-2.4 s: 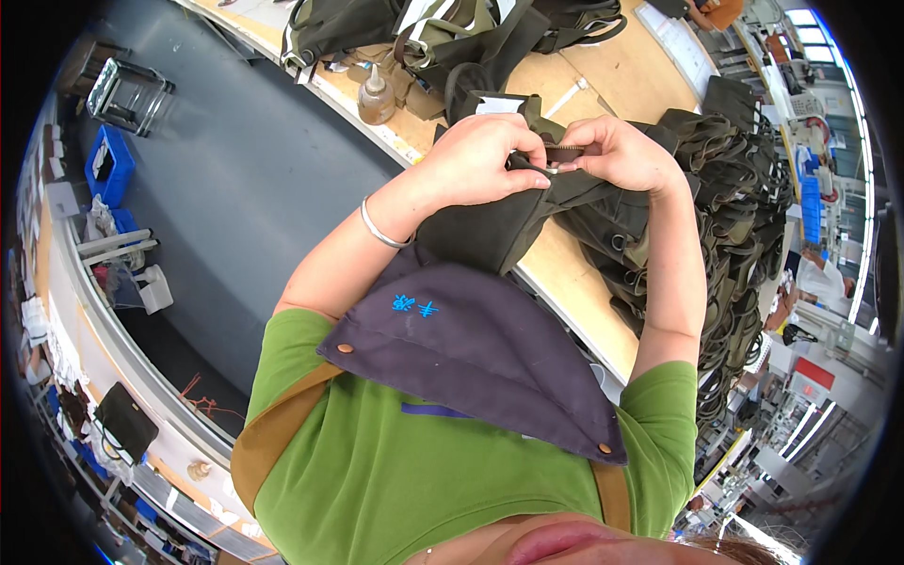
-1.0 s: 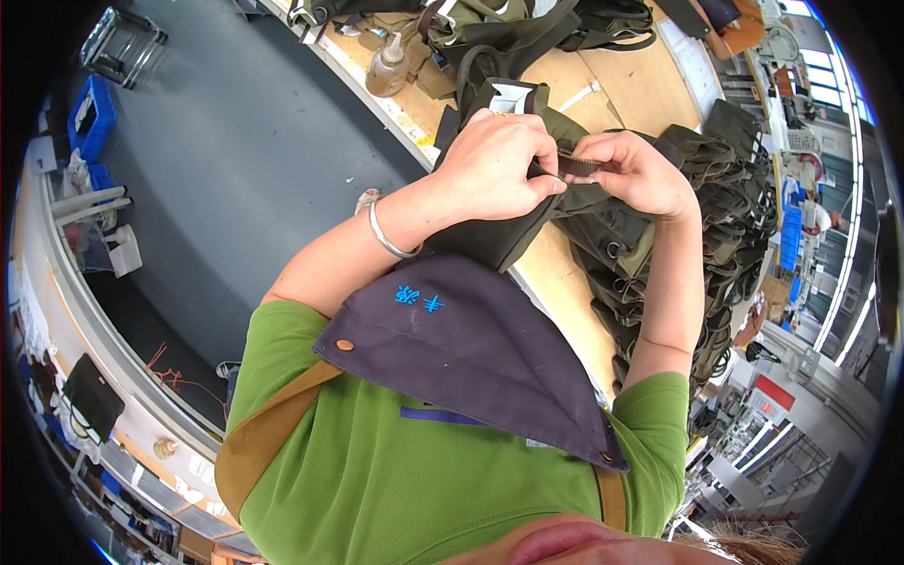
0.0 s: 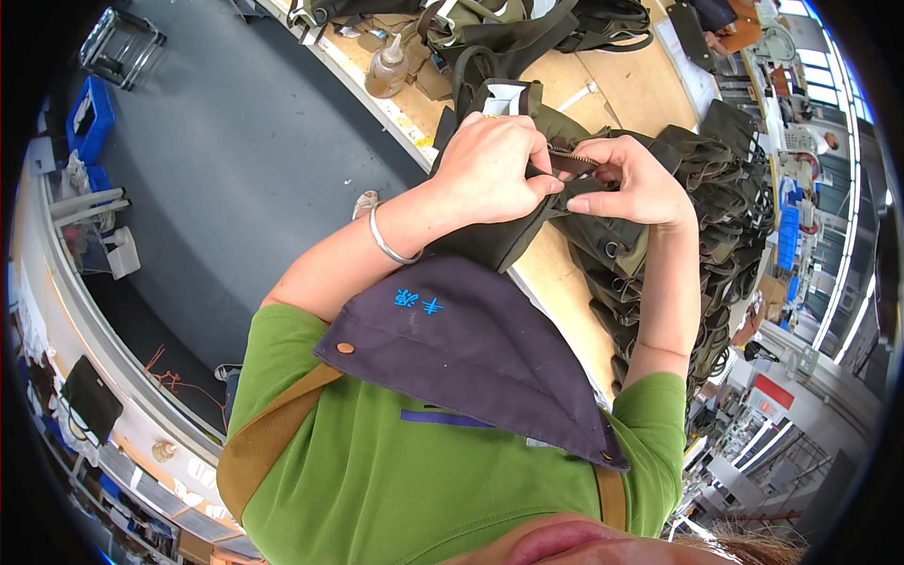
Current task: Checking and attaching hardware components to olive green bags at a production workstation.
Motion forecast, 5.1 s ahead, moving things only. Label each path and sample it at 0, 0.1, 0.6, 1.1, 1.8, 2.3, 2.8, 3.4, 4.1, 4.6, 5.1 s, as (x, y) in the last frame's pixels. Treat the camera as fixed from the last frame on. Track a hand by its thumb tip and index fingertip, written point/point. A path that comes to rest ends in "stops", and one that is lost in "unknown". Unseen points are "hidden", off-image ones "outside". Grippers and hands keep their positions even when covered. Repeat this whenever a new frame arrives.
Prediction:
olive green canvas bag: (506, 223) (506, 224) (498, 218) (499, 219) (497, 222) (498, 215) (503, 188) (506, 191) (503, 195) (509, 207) (507, 215)
left hand: (548, 187)/(530, 174) (549, 188)/(532, 173) (543, 190)/(535, 167) (545, 193)/(539, 167) (546, 194)/(540, 176) (543, 182)/(536, 174) (552, 145)/(549, 136) (559, 147)/(562, 140) (562, 146)/(558, 142) (550, 161)/(549, 147) (556, 180)/(547, 170)
right hand: (574, 194)/(560, 175) (569, 195)/(558, 176) (566, 193)/(562, 183) (570, 199)/(556, 181) (567, 196)/(555, 177) (567, 170)/(572, 144) (581, 167)/(584, 161) (576, 162)/(581, 158) (574, 160)/(589, 148) (577, 162)/(599, 134) (578, 166)/(594, 137)

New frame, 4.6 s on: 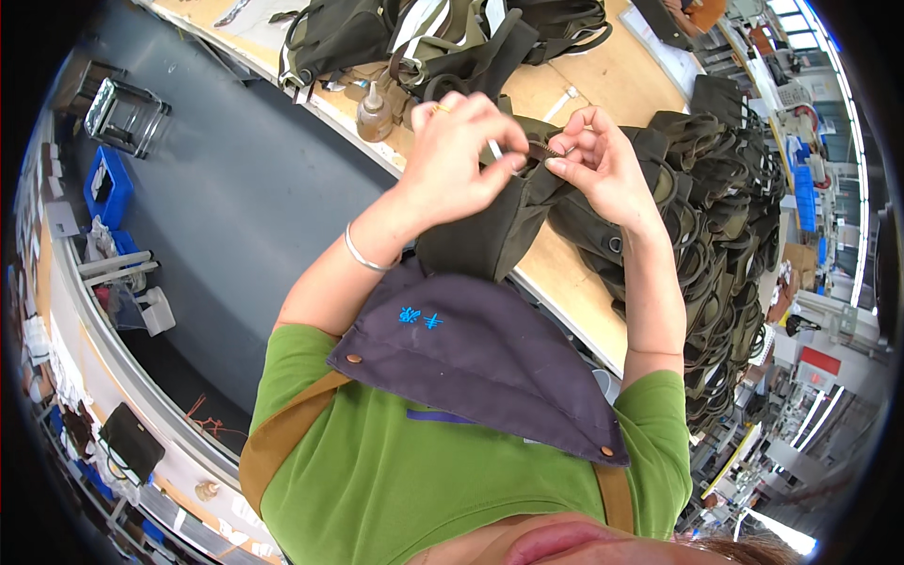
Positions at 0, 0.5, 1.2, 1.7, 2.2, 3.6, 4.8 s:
olive green canvas bag: (494, 219) (494, 226) (479, 198) (523, 150) (518, 149) (526, 166) (553, 217)
left hand: (521, 168)/(518, 155) (533, 184)/(523, 177) (419, 144)/(447, 130) (502, 201)/(514, 174) (504, 215)/(539, 188) (514, 235)/(516, 225) (530, 199)/(528, 171)
right hand: (549, 163)/(564, 132) (550, 167)/(558, 136) (533, 194)/(530, 159) (565, 197)/(559, 199) (590, 202)/(592, 205) (530, 217)/(531, 209) (563, 198)/(558, 194)

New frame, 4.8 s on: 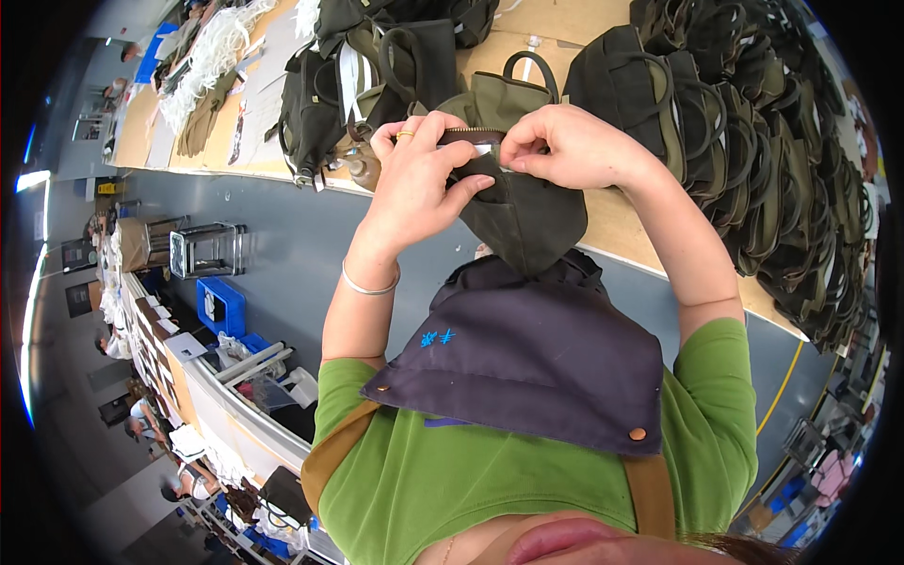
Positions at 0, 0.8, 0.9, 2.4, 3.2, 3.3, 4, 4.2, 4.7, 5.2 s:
olive green canvas bag: (520, 191) (515, 189) (514, 188) (509, 192) (509, 195) (510, 194) (511, 198) (510, 192) (501, 182) (503, 183)
left hand: (485, 187)/(468, 164) (479, 188)/(467, 174) (478, 188)/(466, 173) (477, 189)/(457, 173) (475, 186)/(458, 175) (476, 188)/(460, 177) (474, 181)/(464, 170) (469, 174)/(463, 166) (470, 166)/(462, 161) (481, 158)/(469, 154)
right hand: (519, 167)/(515, 165) (517, 160)/(510, 155) (516, 161)/(509, 157) (513, 173)/(508, 173) (516, 175)/(502, 176) (517, 177)/(502, 177) (502, 196)/(516, 187) (504, 179)/(509, 163) (498, 147)/(503, 153) (498, 145)/(503, 146)

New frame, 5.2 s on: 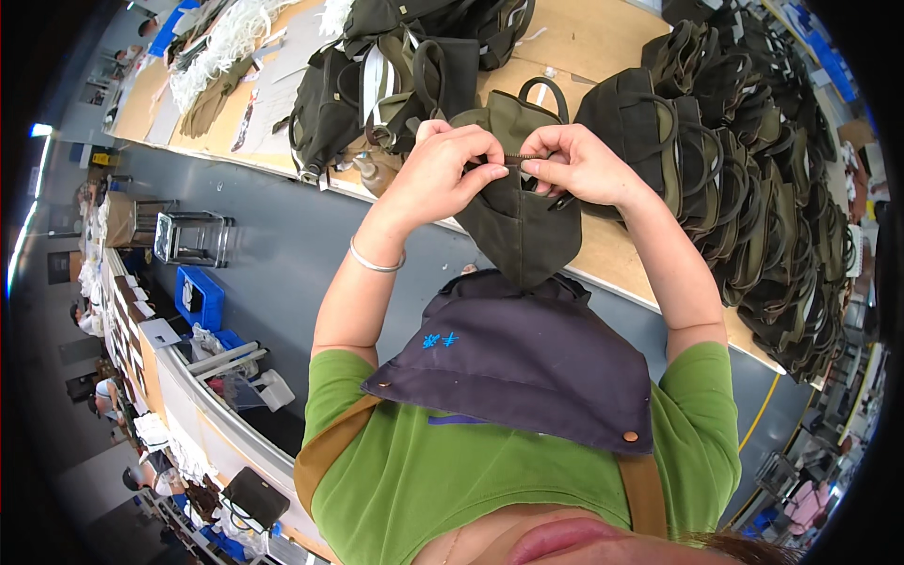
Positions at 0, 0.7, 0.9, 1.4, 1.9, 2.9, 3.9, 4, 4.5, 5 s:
right hand: (520, 164)/(523, 166) (519, 163)/(519, 165) (521, 164)/(518, 165) (520, 165)/(516, 167) (521, 171)/(516, 170) (506, 197)/(513, 195) (509, 170)/(508, 175) (509, 169)/(509, 174) (515, 168)/(514, 175) (526, 162)/(527, 160)

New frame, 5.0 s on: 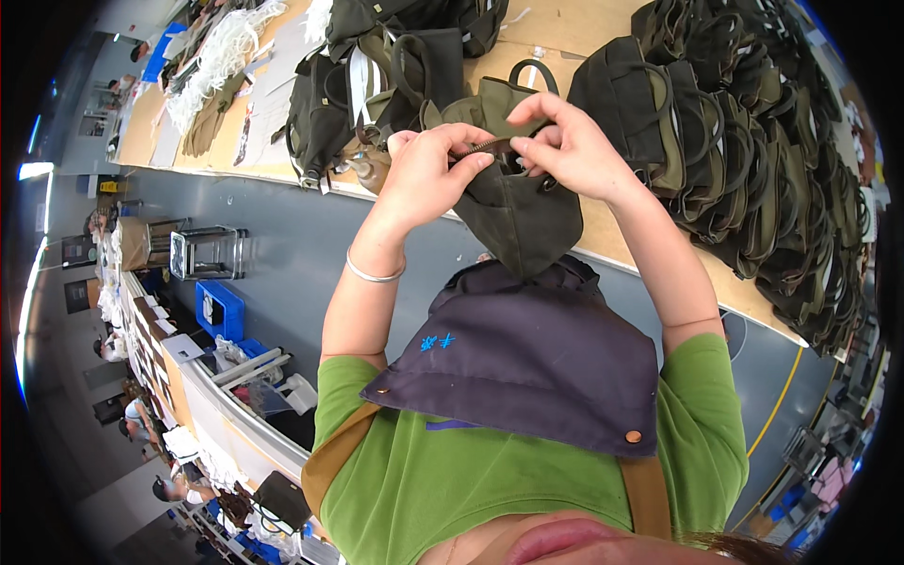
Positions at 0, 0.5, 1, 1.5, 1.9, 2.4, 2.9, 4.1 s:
olive green canvas bag: (517, 192) (509, 193) (475, 208) (491, 206) (489, 209) (488, 207) (489, 206) (522, 166)
left hand: (486, 160)/(481, 145) (485, 162)/(477, 152) (460, 185)/(462, 168) (473, 186)/(467, 177) (469, 181)/(465, 172) (474, 175)/(472, 170) (469, 172)/(465, 161) (472, 166)/(501, 164)
right hand: (512, 143)/(515, 142) (557, 147)/(545, 143) (520, 163)/(513, 160) (526, 166)/(522, 160) (526, 164)/(521, 158) (526, 168)/(520, 162) (532, 166)/(529, 157) (525, 113)/(531, 110)

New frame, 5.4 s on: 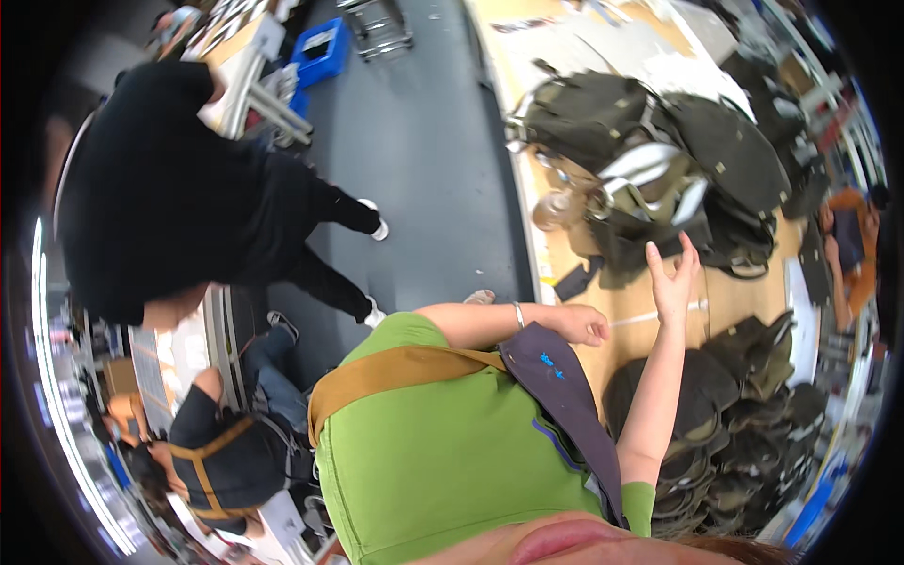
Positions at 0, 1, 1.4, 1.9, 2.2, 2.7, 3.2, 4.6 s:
olive green bag with white interfacing: (647, 205) (630, 329) (618, 327) (623, 301) (626, 323) (620, 314) (619, 320) (624, 307)
left hand: (596, 346)/(603, 337) (600, 293)/(613, 273) (604, 302)/(619, 280) (626, 266)/(627, 250) (614, 290)/(633, 276) (579, 337)/(587, 331) (614, 310)/(630, 296) (582, 332)/(587, 322)
right hand: (652, 248)/(682, 237) (641, 407)/(642, 396) (621, 361)/(640, 340) (620, 337)/(628, 331) (637, 363)/(640, 352) (619, 362)/(632, 351) (624, 355)/(629, 345) (627, 326)/(618, 315)

